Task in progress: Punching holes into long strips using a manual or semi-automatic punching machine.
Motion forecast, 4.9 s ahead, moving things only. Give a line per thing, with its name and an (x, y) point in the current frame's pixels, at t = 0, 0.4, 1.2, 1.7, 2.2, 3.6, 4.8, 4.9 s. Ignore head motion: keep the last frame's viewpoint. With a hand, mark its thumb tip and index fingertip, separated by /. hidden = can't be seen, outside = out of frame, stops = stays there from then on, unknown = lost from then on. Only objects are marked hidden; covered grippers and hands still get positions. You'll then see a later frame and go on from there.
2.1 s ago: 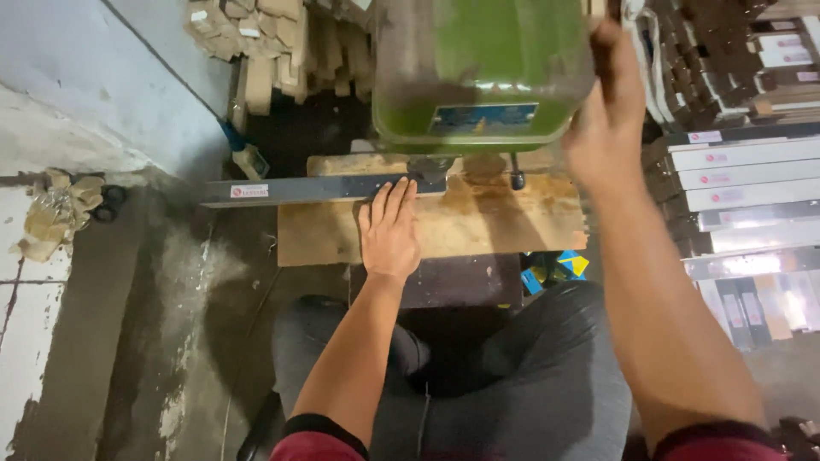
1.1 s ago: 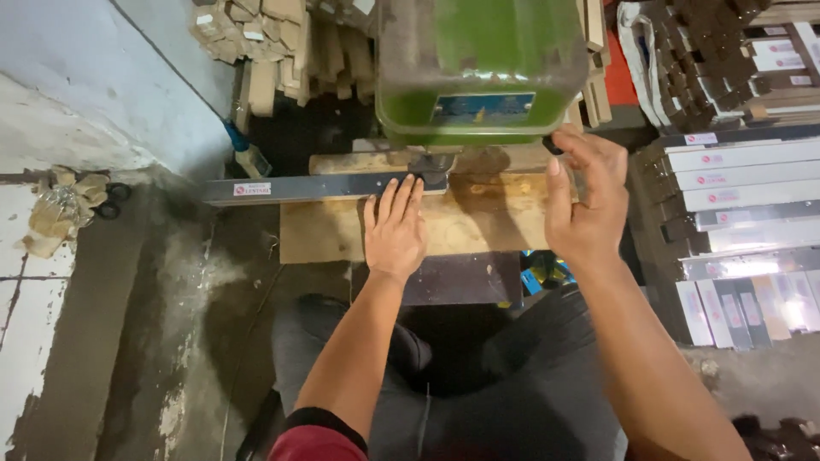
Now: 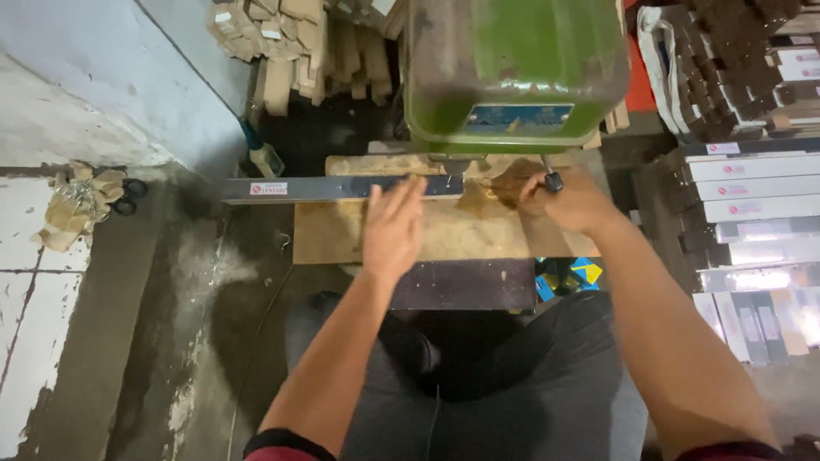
dark-faced wooden strips (stacked pair): (343, 188) (341, 190) (518, 200) (522, 191) (518, 190) (521, 180) stops
left hand: (410, 208)/(416, 181) (244, 191)/(208, 199) (423, 210)/(413, 190) (426, 200)/(422, 178) (423, 203)/(420, 182) (422, 193)/(412, 182) stops
right hand: (528, 189)/(530, 189) (465, 196)/(464, 191) (639, 197)/(633, 203) (644, 190)/(657, 187) (539, 182)/(542, 175) (543, 202)/(537, 184) (603, 179)/(598, 156) (631, 195)/(632, 157)

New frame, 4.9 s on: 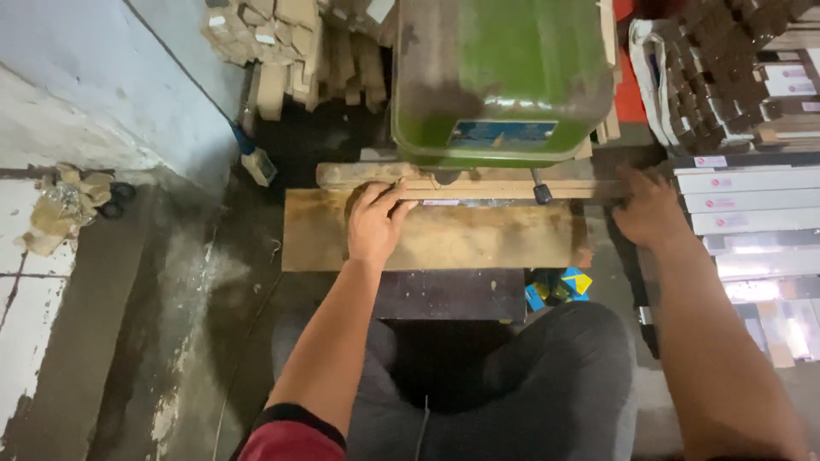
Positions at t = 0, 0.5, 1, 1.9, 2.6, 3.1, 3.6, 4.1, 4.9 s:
dark-faced wooden strips (stacked pair): (510, 191) (444, 214) (372, 198) (366, 200) (365, 199) (362, 195) (360, 193) (360, 192) (368, 227)
left hand: (410, 203)/(406, 187) (326, 225)/(317, 200) (302, 216)/(273, 193) (433, 207)/(426, 187) (427, 209)/(425, 189) (429, 205)/(429, 185) (428, 201)/(425, 182) (428, 199)/(425, 180) (367, 235)/(371, 207)
right hand: (622, 206)/(623, 169) (548, 240)/(544, 211) (467, 214)/(468, 187) (550, 187)/(538, 196) (511, 150)/(523, 147) (548, 188)/(534, 197) (523, 180)/(529, 185) (522, 184)/(538, 186) (499, 271)/(491, 251)

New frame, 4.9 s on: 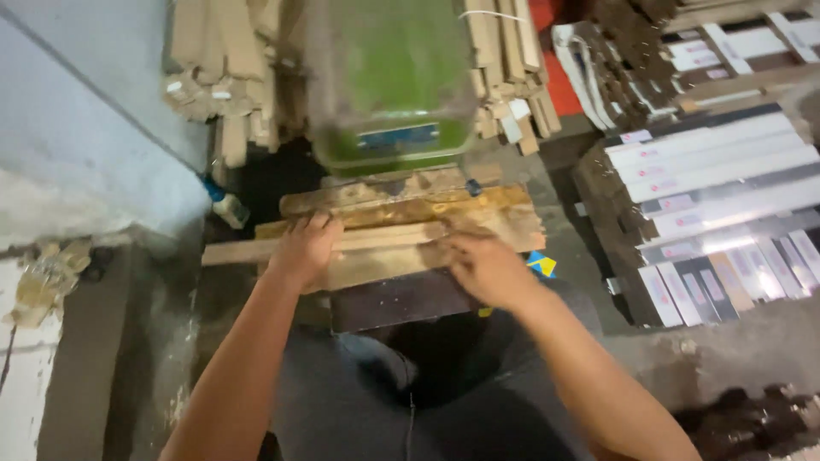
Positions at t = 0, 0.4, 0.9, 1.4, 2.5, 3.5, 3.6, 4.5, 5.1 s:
dark-faced wooden strips (stacked pair): (328, 242) (455, 293) outside outside outside outside stops
white-faced wooden strips (stacked pair): hidden hidden (744, 202) (744, 202) (744, 202) (767, 198) (770, 195) (773, 189) (674, 229)
left hand: (336, 254)/(335, 227) (445, 309)/(458, 274) (698, 359)/(753, 339) outside (802, 457)/outside (650, 249)/(640, 225) (660, 238)/(646, 219) (683, 212)/(653, 210) (541, 220)/(546, 215)
right hand: (449, 261)/(441, 245) (480, 311)/(482, 284) outside outside outside (687, 211)/(677, 229) (686, 210)/(673, 226) (698, 199)/(689, 217) (760, 238)/(756, 250)

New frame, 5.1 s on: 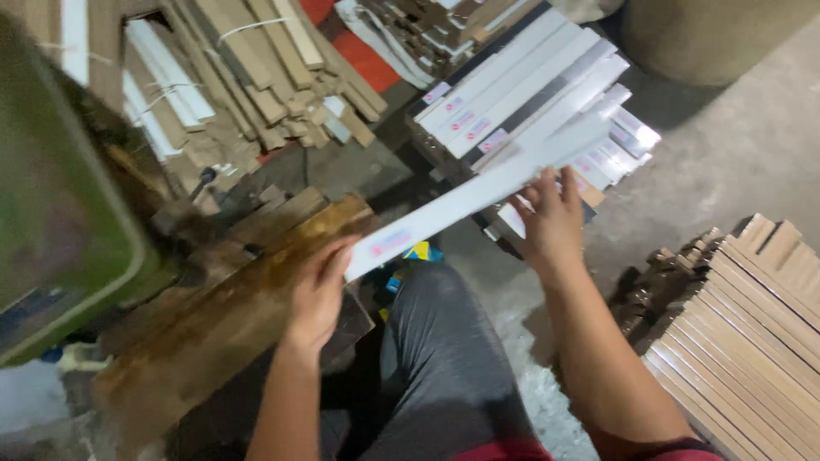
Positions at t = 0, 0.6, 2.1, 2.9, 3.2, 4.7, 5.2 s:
white-faced wooden strips (stacked pair): (477, 195) (237, 317) (225, 289) (221, 289) (220, 289) (212, 291) (213, 288)
machine feed lever with black knobs: (247, 251) (247, 251) (247, 251) (247, 251) (247, 251) (291, 210) (256, 219)
left hand: (350, 253)/(358, 240) (123, 401)/(149, 406) (152, 360)/(136, 367) (145, 364)/(132, 366) (144, 367)/(128, 367) (223, 299)/(212, 295) (224, 299)/(213, 295)
right hand: (547, 169)/(561, 171) (342, 222)/(354, 222) (342, 211)/(343, 207) (339, 210)/(341, 207) (340, 210)/(341, 209) (248, 228)/(264, 233) (150, 156)/(143, 156)

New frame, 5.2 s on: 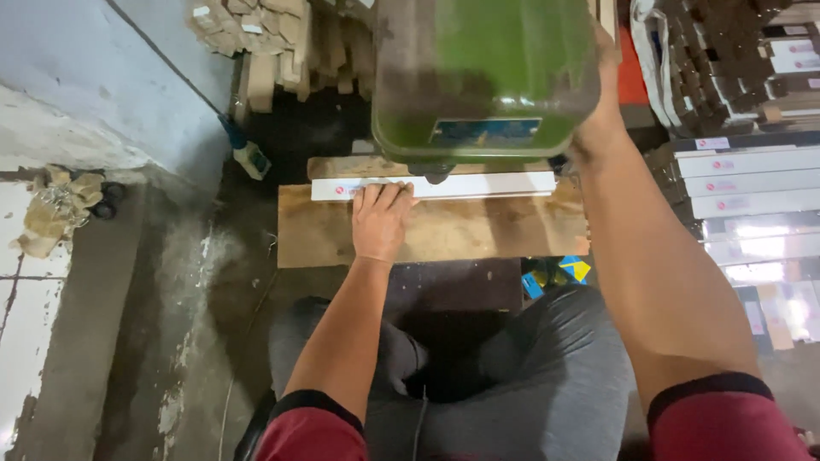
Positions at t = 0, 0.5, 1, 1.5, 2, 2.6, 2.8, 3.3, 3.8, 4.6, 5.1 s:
white-faced wooden strips (stacked pair): (433, 187) (434, 191) (434, 191) (435, 190) (436, 189) (434, 191) (438, 190) (436, 190) (488, 193) stops
machine feed lever with black knobs: (560, 163) (514, 179) (559, 168) (561, 163) (521, 184) (540, 178) (536, 182) (537, 178) (537, 178) (537, 178) (529, 180)
left hand: (417, 199)/(409, 189) (416, 200)/(408, 192) (417, 202)/(411, 191) (411, 201)/(414, 190) (402, 203)/(415, 189) (412, 200)/(414, 190) (419, 201)/(416, 189) (317, 194)/(311, 199) (363, 200)/(366, 206) (366, 194)/(369, 195) (419, 216)/(414, 195)
right hand: (531, 48)/(523, 43) (586, 139)/(584, 99) (567, 193)/(562, 169) (563, 178)/(562, 161) (606, 66)/(599, 76) (552, 129)/(544, 130) (557, 175)/(543, 190) (548, 189)/(550, 191) (604, 193)/(602, 196) (609, 190)/(599, 198) (533, 195)/(529, 201)

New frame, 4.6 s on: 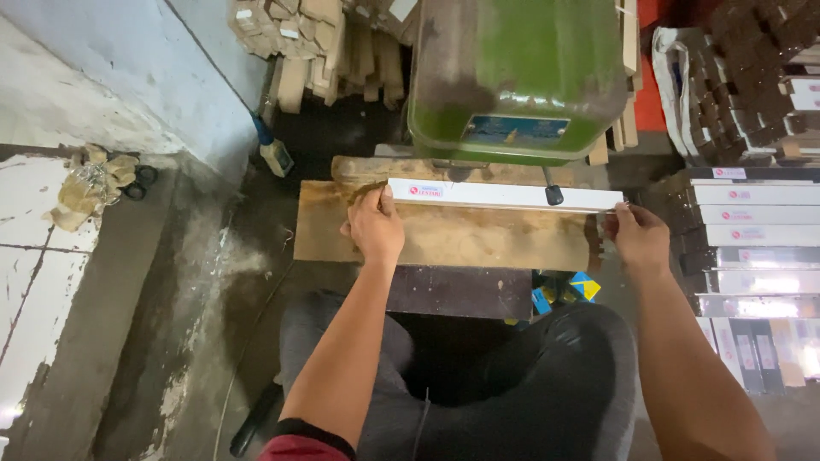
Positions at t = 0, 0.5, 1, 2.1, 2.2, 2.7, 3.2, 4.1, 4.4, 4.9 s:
white-faced wooden strips (stacked pair): (505, 197) (503, 195) (501, 194) (507, 198) (506, 198) (505, 197) (506, 198) (506, 196) (544, 204) (551, 201)
machine feed lever with black knobs: (553, 191) (545, 187) (540, 184) (578, 172) (577, 172) (529, 176) (578, 165) (547, 190) stops
left hand: (386, 192)/(388, 194) (436, 216)/(432, 195) (431, 215)/(433, 194) (440, 221)/(444, 196) (440, 221)/(443, 196) (442, 221)/(444, 196) (440, 218)/(446, 193) (388, 191)/(388, 194) (422, 195)/(431, 199) (433, 194)/(438, 195)
right hand: (622, 205)/(612, 213) (549, 199)/(545, 206) (532, 139)/(529, 127) (582, 194)/(577, 174) (579, 193)/(576, 173) (609, 136)/(622, 115) (571, 95)/(573, 63) (627, 205)/(626, 206) (665, 215)/(663, 215) (663, 213)/(669, 210)

